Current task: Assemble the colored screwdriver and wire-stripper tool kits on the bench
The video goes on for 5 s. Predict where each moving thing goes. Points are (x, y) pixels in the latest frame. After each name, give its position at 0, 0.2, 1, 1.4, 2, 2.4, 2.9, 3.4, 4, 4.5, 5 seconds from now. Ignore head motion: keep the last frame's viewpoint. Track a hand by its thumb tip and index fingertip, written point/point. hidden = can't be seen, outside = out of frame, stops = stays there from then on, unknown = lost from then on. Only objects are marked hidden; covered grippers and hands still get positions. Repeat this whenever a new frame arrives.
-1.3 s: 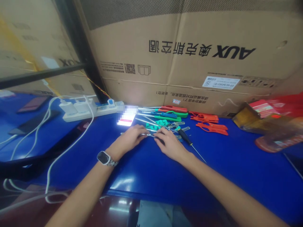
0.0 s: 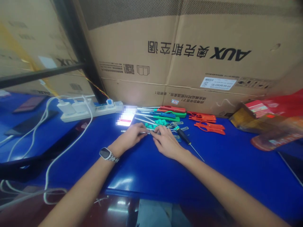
blue plastic tool housing with metal tube: (149, 134) (150, 134) (162, 137) (160, 136) (158, 136) (160, 137) (160, 138) (160, 138) (161, 139) (165, 140) (164, 140)
left hand: (146, 133)/(151, 134) (147, 134)/(151, 135) (157, 136)/(160, 133) (155, 141)/(160, 134) (153, 137)/(159, 137) (154, 137)/(159, 137) (154, 136)/(157, 138) (155, 137)/(157, 140) (156, 137)/(156, 140) (162, 141)/(163, 139) (162, 141)/(162, 138)
right hand: (154, 138)/(148, 134) (155, 139)/(148, 131) (172, 135)/(168, 133) (163, 132)/(163, 134) (162, 133)/(162, 135) (163, 137)/(163, 137) (164, 136)/(164, 137) (165, 136)/(164, 138) (167, 140)/(166, 142) (170, 143)/(166, 137) (166, 130)/(166, 131)

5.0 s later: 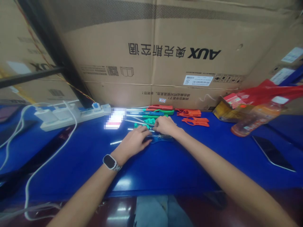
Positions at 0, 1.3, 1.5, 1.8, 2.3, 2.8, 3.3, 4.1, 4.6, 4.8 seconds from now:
small black igniter with thin wire: (153, 128) (163, 120) (161, 120) (157, 118) (155, 120) (157, 124) (156, 126) (160, 125) (164, 125) (162, 126)
left hand: (151, 140)/(152, 136) (152, 118)/(153, 119) (150, 116)/(150, 118) (147, 115)/(147, 120) (149, 118)/(150, 118) (156, 125)/(156, 123) (153, 127)/(153, 126) (142, 123)/(143, 124) (155, 124)/(156, 126) (156, 126)/(157, 127)
right hand: (155, 129)/(156, 130) (165, 120)/(167, 124) (163, 122)/(163, 120) (159, 122)/(158, 114) (157, 121)/(156, 120) (159, 122)/(158, 123) (157, 129)/(155, 126) (163, 126)/(160, 125) (167, 126)/(166, 126) (166, 127)/(165, 126)

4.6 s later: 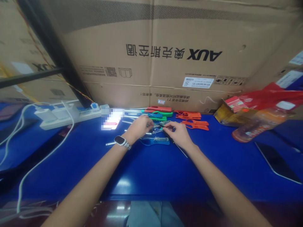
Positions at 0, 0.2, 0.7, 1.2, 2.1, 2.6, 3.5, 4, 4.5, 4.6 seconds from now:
small black igniter with thin wire: (161, 127) (159, 128) (159, 128) (158, 127) (152, 127) (151, 126) (152, 123) (152, 123) (153, 125) (153, 126)
left hand: (152, 127)/(153, 128) (154, 128)/(154, 129) (155, 129)/(156, 126) (156, 125)/(155, 129) (150, 125)/(146, 129) (148, 124)/(146, 129) (148, 119)/(146, 125) (151, 122)/(149, 127) (153, 123)/(152, 130) (154, 125)/(152, 132)
right hand: (164, 129)/(163, 129) (163, 129)/(162, 129) (161, 130)/(161, 130) (159, 130)/(159, 126) (155, 129)/(155, 131) (154, 127)/(152, 124) (155, 123)/(153, 124) (154, 125)/(155, 124) (154, 127)/(153, 127) (154, 129)/(153, 129)

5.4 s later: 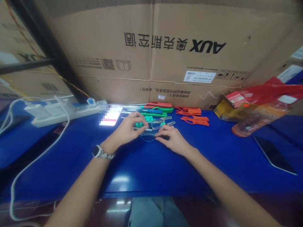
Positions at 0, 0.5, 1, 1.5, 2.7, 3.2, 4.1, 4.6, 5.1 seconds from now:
blue plastic tool housing with metal tube: (151, 136) (152, 137) (153, 135) (153, 136) (149, 135) (143, 136) (144, 136) (145, 137) (147, 135)
left hand: (148, 126)/(147, 128) (151, 138)/(152, 138) (149, 136)/(149, 138) (150, 135)/(150, 137) (139, 140)/(139, 135) (138, 138)/(140, 136) (139, 137)/(141, 137) (140, 137)/(143, 136) (142, 137)/(143, 136)
right hand: (156, 138)/(154, 138) (158, 139)/(153, 138) (162, 143)/(153, 138) (161, 143)/(155, 141) (156, 136)/(152, 133) (144, 133)/(143, 134) (148, 134)/(146, 136) (148, 134)/(143, 136) (151, 134)/(147, 127)

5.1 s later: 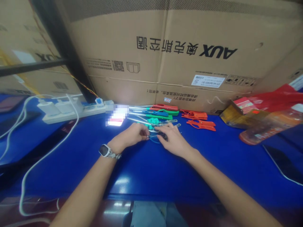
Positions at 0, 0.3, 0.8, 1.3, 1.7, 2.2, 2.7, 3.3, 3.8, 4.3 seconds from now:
blue plastic tool housing with metal tube: (153, 137) (154, 137) (155, 138) (156, 139) (156, 139) (156, 138) (158, 140) stops
left hand: (149, 138)/(149, 138) (149, 138)/(150, 138) (149, 139)/(153, 137) (150, 139)/(154, 138) (151, 136)/(152, 139) (154, 145)/(155, 141) (160, 145)/(156, 138) (159, 146)/(158, 138) (160, 146)/(158, 137) (160, 141)/(161, 136)
right hand: (158, 136)/(153, 129) (157, 139)/(154, 137) (156, 147)/(153, 139) (157, 145)/(153, 138) (158, 146)/(154, 135) (160, 144)/(154, 139) (165, 143)/(163, 137) (161, 140)/(159, 136) (166, 136)/(162, 134) (167, 140)/(162, 140)

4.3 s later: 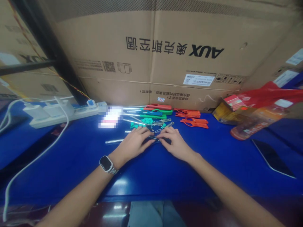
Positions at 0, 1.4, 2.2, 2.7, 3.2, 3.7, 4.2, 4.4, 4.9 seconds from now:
small green plastic trigger: hidden hidden hidden hidden hidden (147, 124) (144, 123) (149, 123) (153, 133)
left hand: (154, 141)/(154, 136) (153, 139)/(155, 139) (149, 141)/(157, 139) (156, 146)/(157, 140) (155, 144)/(156, 140) (137, 119)/(139, 118) (139, 122)/(143, 120) (146, 121)/(146, 119) (152, 130)/(152, 132)
right hand: (160, 139)/(155, 140) (161, 142)/(160, 135) (164, 143)/(160, 135) (163, 146)/(156, 140) (163, 145)/(156, 142) (148, 128)/(147, 127) (145, 127)/(148, 127) (150, 128)/(153, 128) (157, 137)/(155, 134)

